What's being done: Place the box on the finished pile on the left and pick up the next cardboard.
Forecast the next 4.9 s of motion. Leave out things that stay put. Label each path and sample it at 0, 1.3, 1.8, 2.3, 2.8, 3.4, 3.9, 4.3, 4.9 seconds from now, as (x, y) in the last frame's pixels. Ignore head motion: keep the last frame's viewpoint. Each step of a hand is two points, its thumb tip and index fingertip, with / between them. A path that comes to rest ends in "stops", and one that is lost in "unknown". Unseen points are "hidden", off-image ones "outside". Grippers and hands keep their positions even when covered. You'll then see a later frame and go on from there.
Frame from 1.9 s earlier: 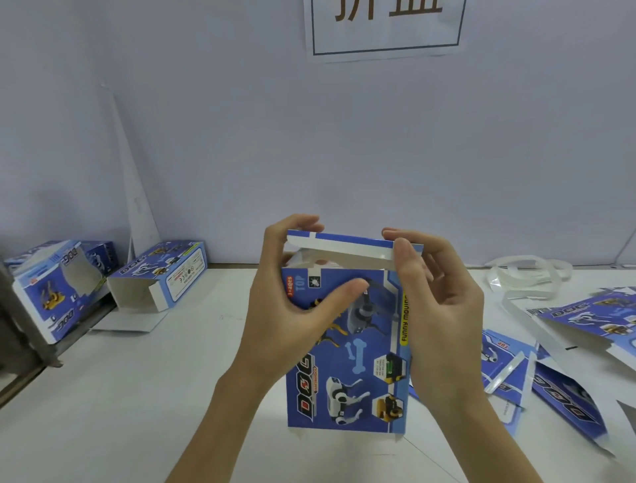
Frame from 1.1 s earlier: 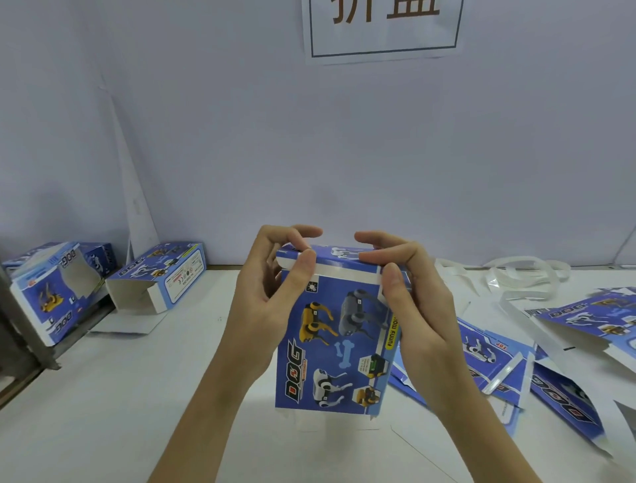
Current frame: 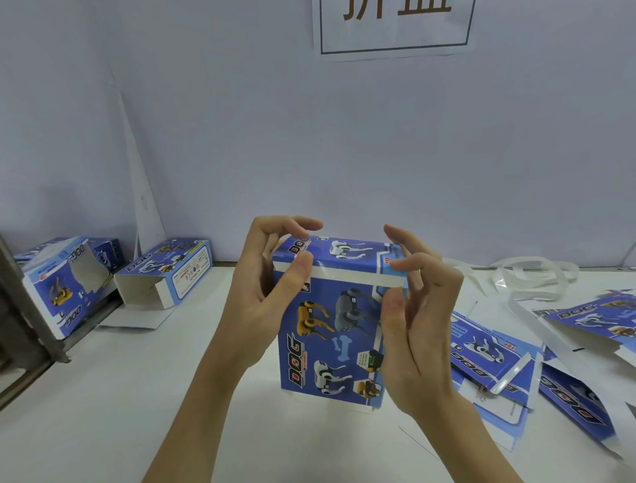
blue DOG toy box: (335, 321) (331, 321) (327, 317) (356, 273) (344, 295) (344, 306) (358, 319) (350, 325) (350, 336)
left hand: (306, 241)/(302, 226) (334, 259)/(322, 242) (323, 261)/(316, 261) (342, 303)/(322, 226) (327, 278)/(307, 262) (324, 277)/(306, 260) (328, 269)/(303, 237) (325, 272)/(319, 254) (324, 272)/(311, 269)
right hand: (394, 279)/(402, 251) (379, 282)/(366, 278) (352, 295)/(360, 274) (439, 239)/(385, 245) (373, 321)/(376, 261) (364, 299)/(380, 260) (344, 301)/(396, 252) (383, 292)/(394, 254) (375, 287)/(372, 263)

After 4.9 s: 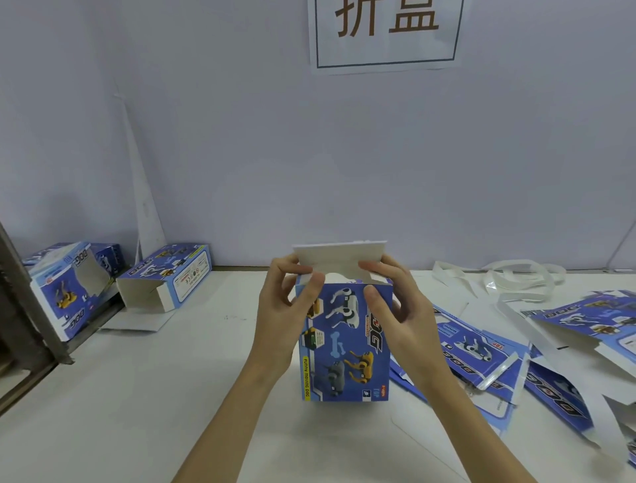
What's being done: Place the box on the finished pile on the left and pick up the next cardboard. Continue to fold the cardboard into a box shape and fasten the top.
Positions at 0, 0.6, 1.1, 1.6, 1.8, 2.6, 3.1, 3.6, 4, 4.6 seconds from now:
blue DOG toy box: (345, 334) (344, 341) (330, 328) (318, 299) (322, 283) (222, 234) (106, 258) stops
blue DOG toy box: (446, 334) (446, 334) (446, 334) (446, 334) (446, 334) (446, 334) (446, 334) (420, 330) (419, 333) (350, 318)
left hand: (320, 274)/(308, 271) (312, 277)/(316, 277) (298, 261)/(280, 247) (338, 288)/(312, 273) (293, 276)/(299, 272) (231, 308)/(262, 308) (240, 307)/(258, 305) (261, 312)/(273, 312) (276, 313)/(285, 315) (324, 309)/(299, 290)
right hand: (368, 288)/(365, 265) (381, 289)/(372, 275) (343, 313)/(351, 279) (352, 304)/(347, 295) (353, 299)/(362, 274) (248, 251)/(261, 250) (217, 278)/(216, 262) (356, 312)/(402, 289) (382, 303)/(421, 297) (381, 269)/(376, 282)

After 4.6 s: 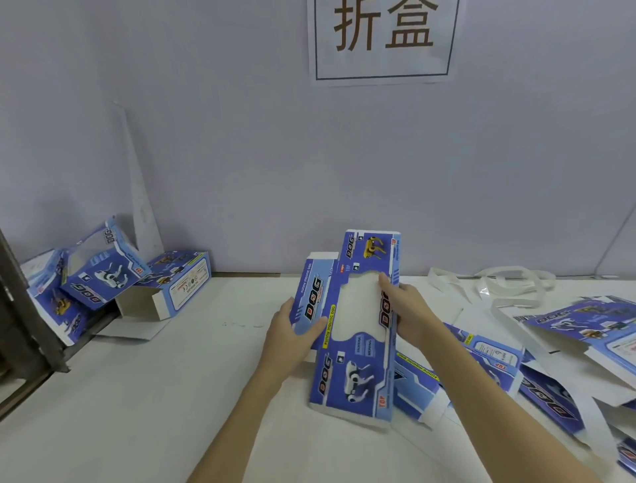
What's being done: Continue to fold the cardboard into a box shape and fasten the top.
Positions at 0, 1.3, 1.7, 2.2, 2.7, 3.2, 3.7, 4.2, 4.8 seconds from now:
blue DOG toy box: (353, 324) (341, 303) (340, 309) (333, 290) (344, 276) (361, 291) (378, 282) (382, 298) (361, 302)
left hand: (323, 315)/(298, 297) (320, 294)/(321, 318) (312, 290)/(328, 314) (299, 281)/(299, 284) (307, 286)/(291, 266) (337, 290)/(332, 259) (390, 351)/(341, 262) (354, 306)/(327, 269) (347, 285)/(298, 227)
right hand: (378, 276)/(373, 288) (368, 302)/(382, 288) (371, 298)/(371, 290) (351, 313)/(371, 276) (351, 313)/(378, 270) (386, 292)/(353, 293) (370, 290)/(373, 276) (398, 277)/(400, 270) (378, 294)/(417, 229)

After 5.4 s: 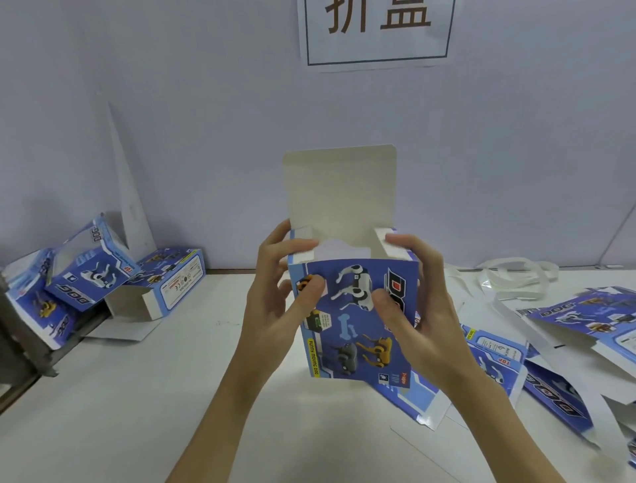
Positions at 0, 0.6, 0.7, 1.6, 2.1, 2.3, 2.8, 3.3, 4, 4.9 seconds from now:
blue DOG toy box: (356, 311) (369, 314) (369, 314) (360, 316) (362, 312) (374, 305) (367, 308) (352, 308) (349, 305) (345, 303)
left hand: (320, 271)/(312, 240) (335, 277)/(324, 240) (337, 279)/(306, 244) (310, 254)/(322, 245) (317, 262)/(302, 219) (359, 290)/(322, 235) (350, 307)/(333, 241) (322, 285)/(324, 239) (327, 285)/(323, 236) (317, 261)/(321, 246)
right hand: (376, 290)/(393, 239) (388, 273)/(433, 245) (389, 272)/(426, 235) (423, 257)/(394, 245) (423, 255)/(403, 242) (447, 247)/(424, 235) (400, 284)/(396, 256) (386, 284)/(375, 243) (382, 282)/(365, 253) (368, 285)/(363, 248)

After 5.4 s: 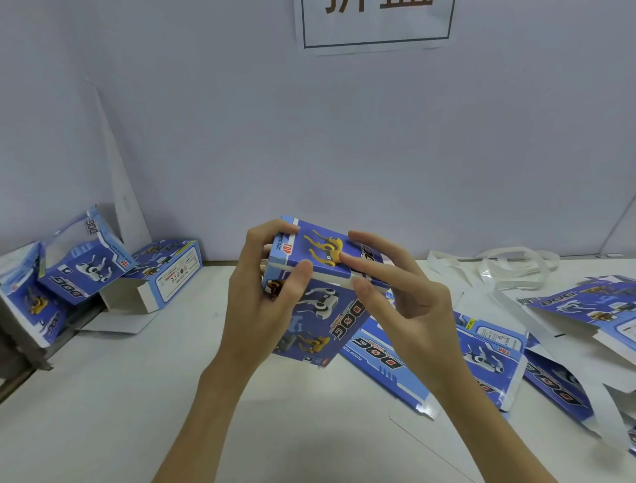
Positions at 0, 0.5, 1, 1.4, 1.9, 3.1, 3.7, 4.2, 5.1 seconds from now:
blue DOG toy box: (85, 256) (85, 256) (85, 256) (85, 256) (85, 256) (336, 300) (330, 302) (330, 315) (351, 332)
blue DOG toy box: (323, 292) (326, 292) (319, 290) (319, 292) (316, 293) (336, 300) (330, 302) (331, 315) (351, 332)
left hand: (303, 253)/(292, 228) (294, 243)/(290, 224) (278, 243)/(282, 225) (278, 250)/(279, 231) (270, 264)/(275, 238) (332, 288)/(301, 244) (309, 268)/(314, 243) (341, 291)/(296, 243) (323, 284)/(305, 264)
right hand: (363, 280)/(347, 250) (359, 281)/(352, 242) (338, 298)/(346, 261) (338, 299)/(339, 265) (334, 300)/(334, 265) (349, 306)/(384, 243) (336, 306)/(367, 253) (345, 302)/(374, 250) (369, 284)/(376, 256)

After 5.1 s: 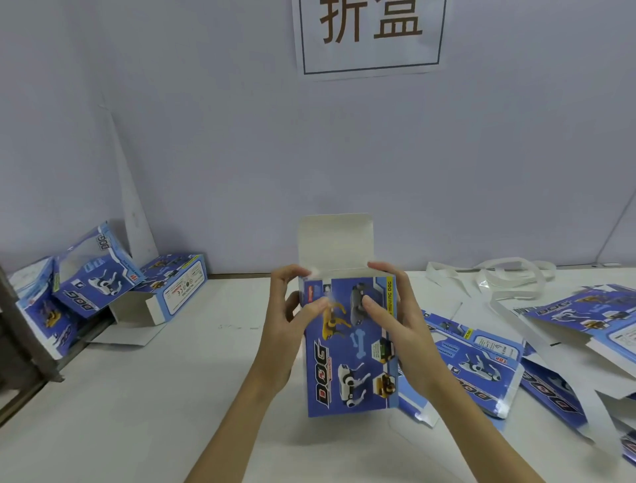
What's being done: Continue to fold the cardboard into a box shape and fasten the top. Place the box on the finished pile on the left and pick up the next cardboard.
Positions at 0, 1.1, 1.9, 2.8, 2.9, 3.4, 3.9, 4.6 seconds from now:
blue DOG toy box: (350, 341) (346, 350) (329, 322) (320, 294) (302, 285) (195, 243) (88, 275) (88, 275)
blue DOG toy box: (350, 341) (346, 350) (330, 322) (320, 294) (301, 285) (185, 243) (2, 231) hidden
flat blue DOG cardboard blank: (448, 359) (448, 359) (448, 359) (448, 359) (448, 359) (448, 359) (448, 359) (415, 350)
left hand: (323, 295)/(306, 276) (323, 281)/(315, 267) (294, 274)/(254, 259) (313, 288)/(298, 279) (296, 283)/(279, 274) (220, 312)/(250, 310) (223, 313)/(245, 311) (256, 316)/(272, 320)
right hand: (366, 295)/(373, 268) (377, 290)/(368, 269) (336, 322)/(356, 291) (350, 309)/(358, 278) (353, 312)/(354, 283) (233, 254)/(242, 258) (191, 263)/(196, 251) (350, 327)/(386, 287)

